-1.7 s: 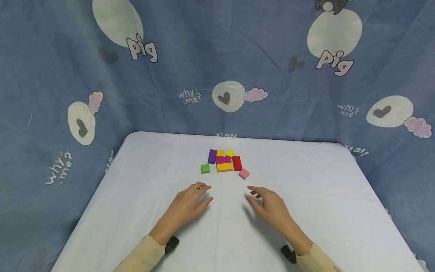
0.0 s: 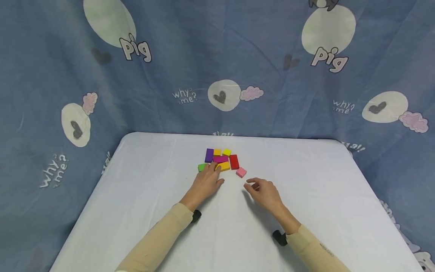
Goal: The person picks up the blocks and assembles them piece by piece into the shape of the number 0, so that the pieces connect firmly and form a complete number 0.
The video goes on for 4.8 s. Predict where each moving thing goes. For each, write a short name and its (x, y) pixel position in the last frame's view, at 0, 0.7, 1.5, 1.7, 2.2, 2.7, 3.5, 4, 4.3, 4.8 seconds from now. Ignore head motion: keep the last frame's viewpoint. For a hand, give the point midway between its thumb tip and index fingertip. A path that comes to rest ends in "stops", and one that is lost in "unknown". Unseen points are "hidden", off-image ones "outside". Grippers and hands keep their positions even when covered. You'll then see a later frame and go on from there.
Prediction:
long yellow-orange block: (222, 166) (222, 168) (223, 171) (222, 173) (216, 181) (216, 188) (219, 205) (221, 214) stops
left hand: (216, 173) (213, 170) (215, 171) (214, 173) (208, 182) (207, 188) (210, 204) (211, 212) stops
right hand: (239, 183) (236, 171) stops

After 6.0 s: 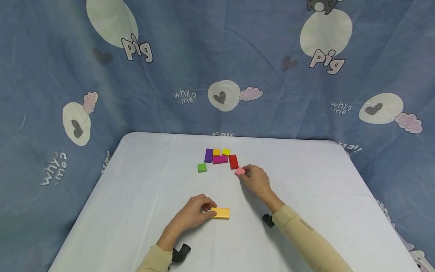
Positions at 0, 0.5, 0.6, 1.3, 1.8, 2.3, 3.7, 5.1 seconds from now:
small pink square block: (240, 172) (239, 174) (239, 174) (240, 174) (241, 175) (241, 178) (237, 192) (237, 199)
right hand: (235, 171) (233, 173) (233, 173) (231, 172) (233, 174) (234, 176) (230, 190) (230, 197)

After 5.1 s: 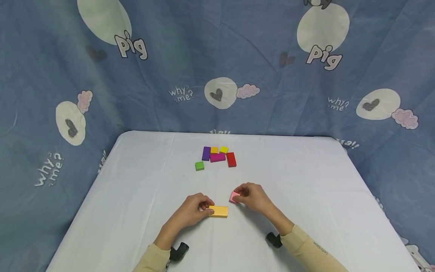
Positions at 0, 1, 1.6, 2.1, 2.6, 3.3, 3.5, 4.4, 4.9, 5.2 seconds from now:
left hand: (207, 208) (207, 208) (207, 208) (207, 208) (208, 208) (201, 190) (197, 181) (196, 164) stops
right hand: (228, 195) (226, 202) (226, 199) (217, 215) (217, 222) stops

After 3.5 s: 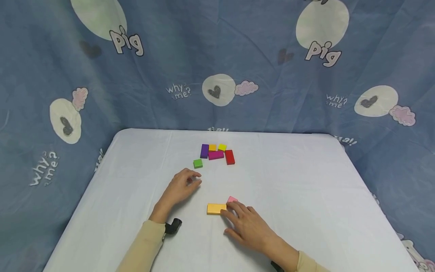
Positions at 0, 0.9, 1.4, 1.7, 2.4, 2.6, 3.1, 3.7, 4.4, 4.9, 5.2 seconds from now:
small green square block: (198, 163) (198, 164) (199, 163) (199, 164) (196, 166) (198, 167) (199, 165) (201, 170) (200, 181) (200, 189) (201, 195)
left hand: (195, 179) (195, 162) (195, 162) (196, 163) (193, 163) (194, 163) (196, 161) (196, 167) (196, 178) (196, 185) (197, 191)

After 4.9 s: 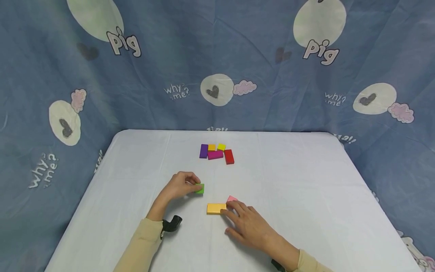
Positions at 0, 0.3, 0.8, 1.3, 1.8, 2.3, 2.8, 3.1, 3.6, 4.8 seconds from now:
small green square block: (199, 189) (201, 195) (202, 197) stops
left hand: (195, 185) (196, 191) (196, 194) (195, 195) (196, 197) (195, 197) (201, 207) (205, 216) stops

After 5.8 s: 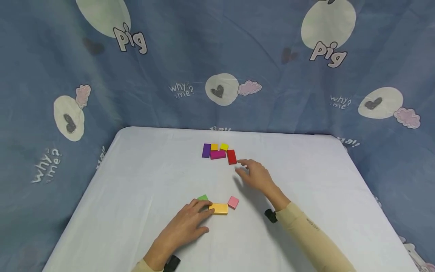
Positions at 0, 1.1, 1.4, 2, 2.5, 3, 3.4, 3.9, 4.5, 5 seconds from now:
long red block: (232, 157) (231, 157) (232, 157) (232, 160) (231, 161) (231, 162) (231, 162) (233, 163) (231, 167) (233, 170)
right hand: (230, 166) (224, 153) (224, 154) (225, 156) (224, 156) (222, 156) (222, 158) (225, 159) (223, 163) (225, 166)

